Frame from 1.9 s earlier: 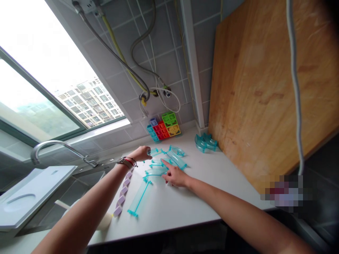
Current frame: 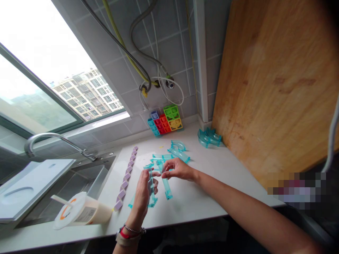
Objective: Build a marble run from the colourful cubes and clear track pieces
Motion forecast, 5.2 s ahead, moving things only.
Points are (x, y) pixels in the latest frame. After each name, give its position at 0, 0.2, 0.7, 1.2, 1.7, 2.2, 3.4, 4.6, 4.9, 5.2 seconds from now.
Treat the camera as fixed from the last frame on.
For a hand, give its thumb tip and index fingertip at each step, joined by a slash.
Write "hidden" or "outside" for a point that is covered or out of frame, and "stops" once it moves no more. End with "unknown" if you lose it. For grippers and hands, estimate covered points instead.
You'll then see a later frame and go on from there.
clear teal straight track piece: (151, 186) (151, 185) (154, 185) (156, 185) (158, 185) (159, 185) (160, 172) (210, 170) (223, 172) (222, 171)
clear teal straight track piece: (165, 182) (163, 184) (161, 184) (161, 185) (162, 185) (162, 185) (161, 168) (211, 168) (226, 170) (225, 169)
left hand: (149, 169)/(154, 170) (150, 168)/(154, 170) (155, 169)/(156, 171) (154, 168)/(157, 170) (154, 167)/(158, 171) (154, 168)/(159, 172) (155, 184)/(157, 183) (157, 191)/(161, 179) (157, 190)/(163, 184) (159, 189)/(164, 184)
right hand: (162, 178)/(164, 173) (161, 182)/(163, 176) (160, 181)/(164, 176) (159, 181)/(163, 177) (159, 179)/(163, 176) (159, 180)/(163, 176) (172, 169)/(176, 159) (213, 183)/(219, 179) (230, 191)/(232, 182) (234, 193)/(220, 179)

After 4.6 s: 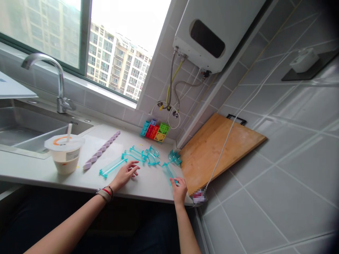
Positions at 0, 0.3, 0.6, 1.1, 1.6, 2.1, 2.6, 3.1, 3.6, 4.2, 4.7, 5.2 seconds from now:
clear teal straight track piece: (169, 174) (174, 180) (174, 179) (179, 173) (179, 168) (182, 174) stops
clear teal straight track piece: (171, 174) (176, 179) (176, 178) (180, 172) (181, 167) (184, 174) stops
clear teal straight track piece: (113, 167) (113, 167) (113, 167) (113, 167) (113, 167) (113, 167) (113, 167) (117, 165) (113, 172) (114, 179) (134, 147) (141, 153)
clear teal curved track piece: (133, 157) (133, 157) (133, 157) (133, 157) (133, 157) (133, 157) (133, 157) (133, 157) (133, 157) (129, 164) (137, 168) (140, 169)
left hand: (140, 167)/(140, 163) (139, 167)/(140, 167) (140, 167)/(140, 168) (139, 167)/(140, 168) (139, 167)/(140, 168) (140, 168)/(141, 170) (137, 182)/(140, 182) (111, 170)/(114, 162) (100, 179)/(110, 167) (92, 187)/(109, 176) (130, 151)/(131, 149) (139, 154)/(139, 151)
right hand: (171, 178)/(173, 180) (175, 188)/(177, 185) (176, 191)/(173, 181) (182, 182)/(176, 178) (176, 179)/(174, 174) (156, 168)/(153, 166) (160, 167)/(157, 166) (160, 167)/(156, 167) (156, 175)/(152, 176) (135, 166)/(133, 165) (142, 171)/(140, 169) (143, 171)/(142, 168)

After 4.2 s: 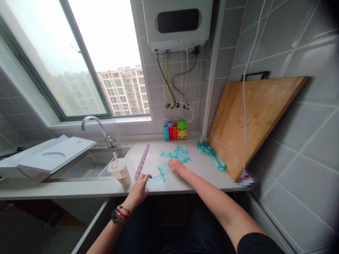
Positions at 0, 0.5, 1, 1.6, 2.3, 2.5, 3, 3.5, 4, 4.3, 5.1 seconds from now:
clear teal straight track piece: (156, 181) (161, 151) (170, 155) (160, 149) (171, 207) (174, 210) (169, 199) (171, 196) (172, 200) (173, 206) (172, 213)
clear teal straight track piece: (168, 155) (168, 155) (173, 155) (163, 152) (186, 199) (191, 204) (190, 195) (181, 196) (181, 201) (180, 203) (178, 208)
clear teal curved track piece: (164, 167) (170, 168) (172, 168) stops
left hand: (144, 190)/(152, 179) (160, 155)/(160, 154) (169, 156)/(169, 153) (161, 153)/(159, 151) (181, 204)/(182, 208) (184, 211)/(189, 213) (161, 195)/(175, 201) (171, 199)/(178, 188) (173, 205)/(177, 191) (179, 208)/(178, 195) (182, 207)/(176, 200)
right hand: (169, 166)/(168, 166) (177, 169)/(175, 167) (178, 168)/(176, 166) (178, 168)/(177, 165) (192, 189)/(180, 189) (196, 196)/(185, 191) (189, 195)/(191, 184) (179, 207)/(183, 190) (179, 213)/(182, 191) (180, 211)/(181, 191) (178, 213)/(178, 194)

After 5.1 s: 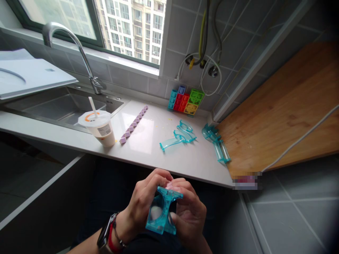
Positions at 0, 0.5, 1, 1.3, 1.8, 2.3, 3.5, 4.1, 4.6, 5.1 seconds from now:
clear teal straight track piece: (157, 210) (153, 205) (157, 205) (159, 201) (162, 191) (164, 186) (179, 181) (206, 156) (205, 155) (212, 147)
clear teal straight track piece: (169, 211) (172, 211) (169, 207) (170, 203) (170, 193) (172, 189) (180, 176) (208, 155) (208, 155) (214, 147)
left hand: (174, 210)/(167, 194) (170, 205)/(162, 194) (174, 207)/(164, 192) (173, 206)/(167, 191) (168, 206)/(169, 187) (171, 198)/(171, 188) (165, 180)/(165, 166) (177, 182)/(181, 167) (208, 167)/(211, 143) (212, 156)/(216, 150)
right hand: (168, 224)/(175, 194) (172, 221)/(177, 194) (172, 219)/(175, 191) (173, 220)/(175, 190) (168, 209)/(179, 186) (168, 204)/(177, 183) (194, 194)/(194, 177) (207, 163)/(216, 159) (212, 173)/(209, 173) (209, 169)/(206, 169)

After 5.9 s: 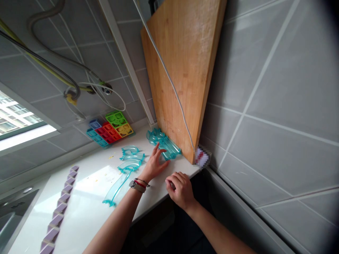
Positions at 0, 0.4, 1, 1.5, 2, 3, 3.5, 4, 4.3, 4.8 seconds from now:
clear teal straight track piece: (166, 152) (166, 152) (166, 150) (166, 151) (166, 151) (163, 152) (163, 153) (160, 155) (157, 154) (157, 154)
clear teal straight track piece: (167, 150) (168, 150) (168, 149) (168, 149) (168, 149) (165, 150) (165, 150) (162, 152) (159, 151) (159, 151)
clear teal curved track piece: (131, 164) (131, 164) (131, 164) (131, 164) (131, 164) (131, 164) (131, 164) (131, 164) (131, 164) (128, 172)
left hand: (168, 161)/(167, 152) (168, 162)/(167, 156) (168, 161)/(166, 158) (169, 163)/(167, 153) (124, 202)/(126, 199) (116, 199)/(112, 187) (114, 201)/(114, 192) (113, 200)/(114, 192) (115, 196)/(112, 184) (115, 198)/(117, 189)
right hand: (169, 181)/(167, 183) (168, 181)/(167, 183) (169, 181)/(167, 183) (169, 181)/(167, 183) (165, 181)/(164, 185) (172, 166)/(167, 158) (171, 167)/(167, 158) (170, 167)/(167, 157) (151, 174)/(146, 171) (125, 165)/(122, 165)

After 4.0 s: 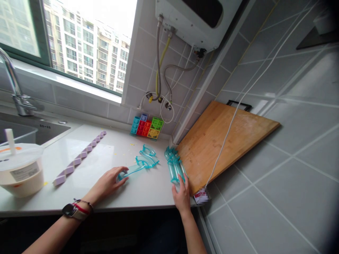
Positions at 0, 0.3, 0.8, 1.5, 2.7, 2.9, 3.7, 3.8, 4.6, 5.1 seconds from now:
clear teal curved track piece: (131, 171) (133, 170) (133, 172) (126, 158) (138, 154) (136, 154) (128, 153) (129, 154) (137, 151) (138, 152)
left hand: (128, 177)/(128, 171) (132, 175)/(133, 164) (128, 177)/(131, 172) (128, 151)/(132, 155) (137, 147)/(142, 154) (135, 146)/(143, 152) (126, 146)/(133, 150) (127, 146)/(133, 150) (139, 146)/(141, 148) (139, 147)/(141, 148)
right hand: (176, 185)/(178, 175) (167, 179)/(164, 174) (145, 158)/(143, 156) (144, 161)/(142, 157) (157, 150)/(155, 152) (158, 149)/(154, 154) (153, 152)/(149, 158) (153, 152)/(149, 158) (157, 149)/(153, 152) (153, 151)/(151, 152)

